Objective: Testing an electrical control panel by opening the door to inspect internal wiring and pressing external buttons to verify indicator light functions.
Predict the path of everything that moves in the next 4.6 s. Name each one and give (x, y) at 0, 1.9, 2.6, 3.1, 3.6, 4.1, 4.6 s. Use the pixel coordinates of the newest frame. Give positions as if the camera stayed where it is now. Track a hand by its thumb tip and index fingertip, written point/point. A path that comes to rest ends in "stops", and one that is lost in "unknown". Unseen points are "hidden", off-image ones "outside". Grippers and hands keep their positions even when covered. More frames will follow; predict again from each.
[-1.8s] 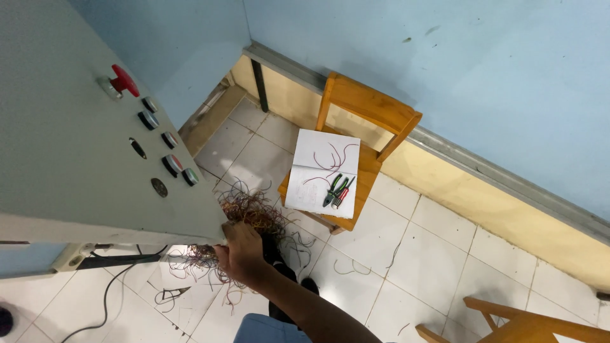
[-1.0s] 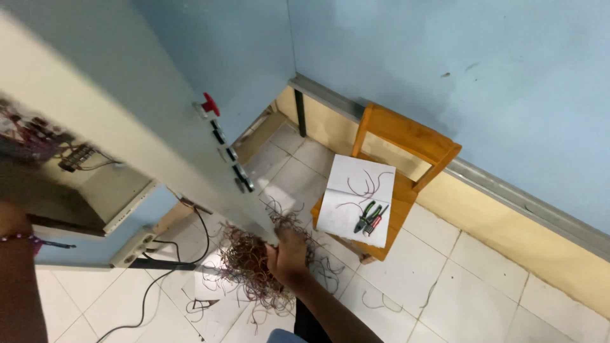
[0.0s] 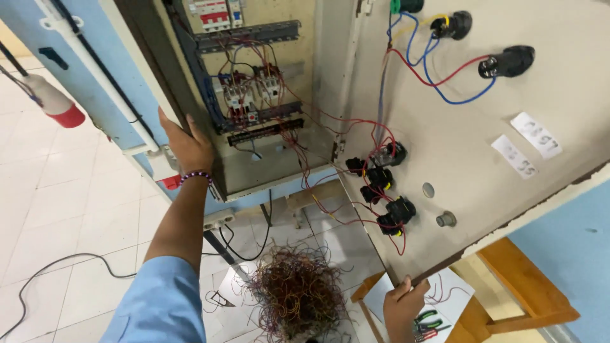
grey control panel door: (462, 119) (331, 109) (288, 90) (289, 84) (288, 86) (284, 88) (284, 89)
right hand: (409, 278)/(416, 278) (263, 260)/(281, 241) (232, 229)/(254, 194) (231, 223)/(253, 189) (229, 222)/(252, 187) (256, 200)/(283, 166) (259, 186)/(283, 154)

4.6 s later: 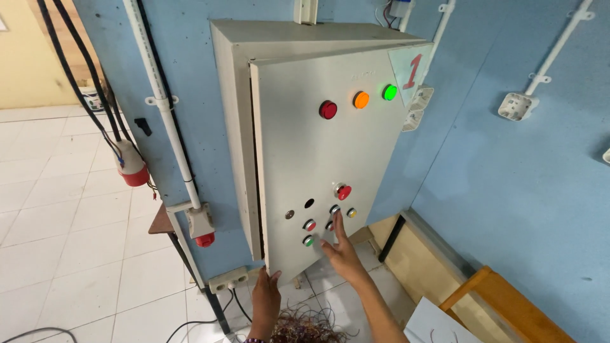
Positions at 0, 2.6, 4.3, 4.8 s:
grey control panel door: (331, 154) (324, 160) (314, 149) (310, 145)
left hand: (277, 272)/(273, 271) (274, 273)/(264, 277) (303, 237)/(252, 234) (300, 238)/(251, 228)
right hand: (322, 239)/(340, 210) (334, 333)/(323, 308) unknown

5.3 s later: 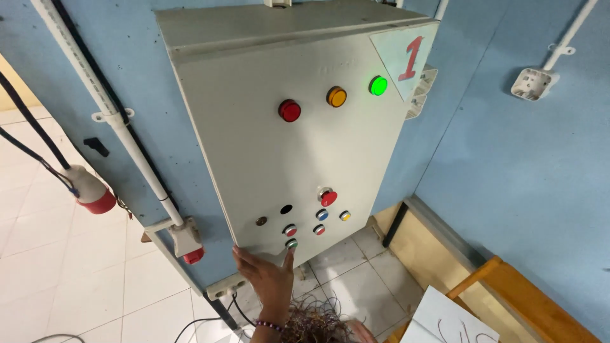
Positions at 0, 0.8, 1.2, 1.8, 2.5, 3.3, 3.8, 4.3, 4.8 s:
grey control panel door: (297, 151) (302, 163) (302, 159) (306, 165) (312, 162) (318, 162) (316, 162) (313, 162) (310, 162)
left hand: (295, 252)/(236, 249) (264, 272)/(244, 258) (262, 270)/(244, 253) (263, 271)/(249, 259) (264, 273)/(250, 263) (270, 263)/(266, 256) unknown

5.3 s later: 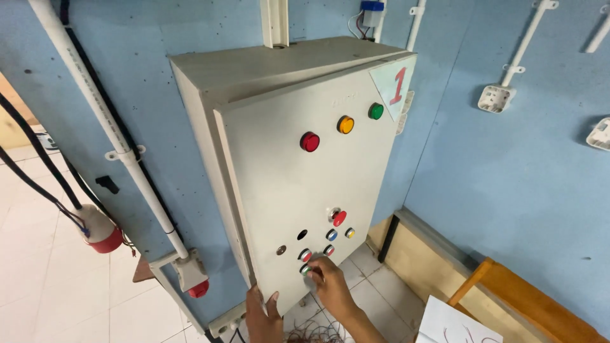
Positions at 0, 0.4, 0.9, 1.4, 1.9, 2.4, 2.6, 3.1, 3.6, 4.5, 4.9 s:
right hand: (310, 273)/(308, 266) (314, 270)/(310, 268) (329, 250)/(330, 245) (334, 237)/(334, 239) (348, 231)/(344, 227) (344, 230)/(346, 212) (339, 233)/(341, 215) (306, 251)/(345, 214) (308, 272)/(329, 252) (303, 270)/(330, 237) (311, 264)/(332, 241)

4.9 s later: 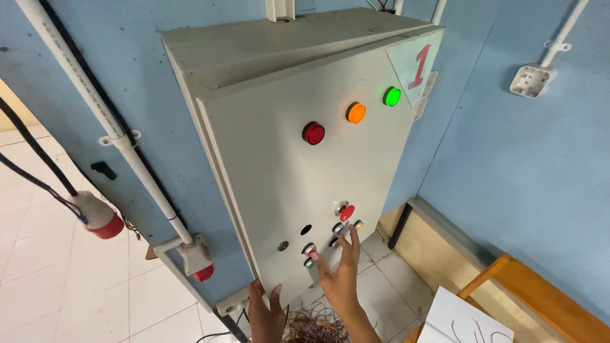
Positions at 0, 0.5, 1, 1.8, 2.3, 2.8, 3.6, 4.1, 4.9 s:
right hand: (314, 255)/(337, 232) (313, 257)/(342, 229) (314, 261)/(343, 232) (320, 256)/(336, 234) (316, 252)/(348, 231) (316, 264)/(348, 235) (331, 253)/(335, 231) (313, 246)/(350, 222) (311, 256)/(350, 228)

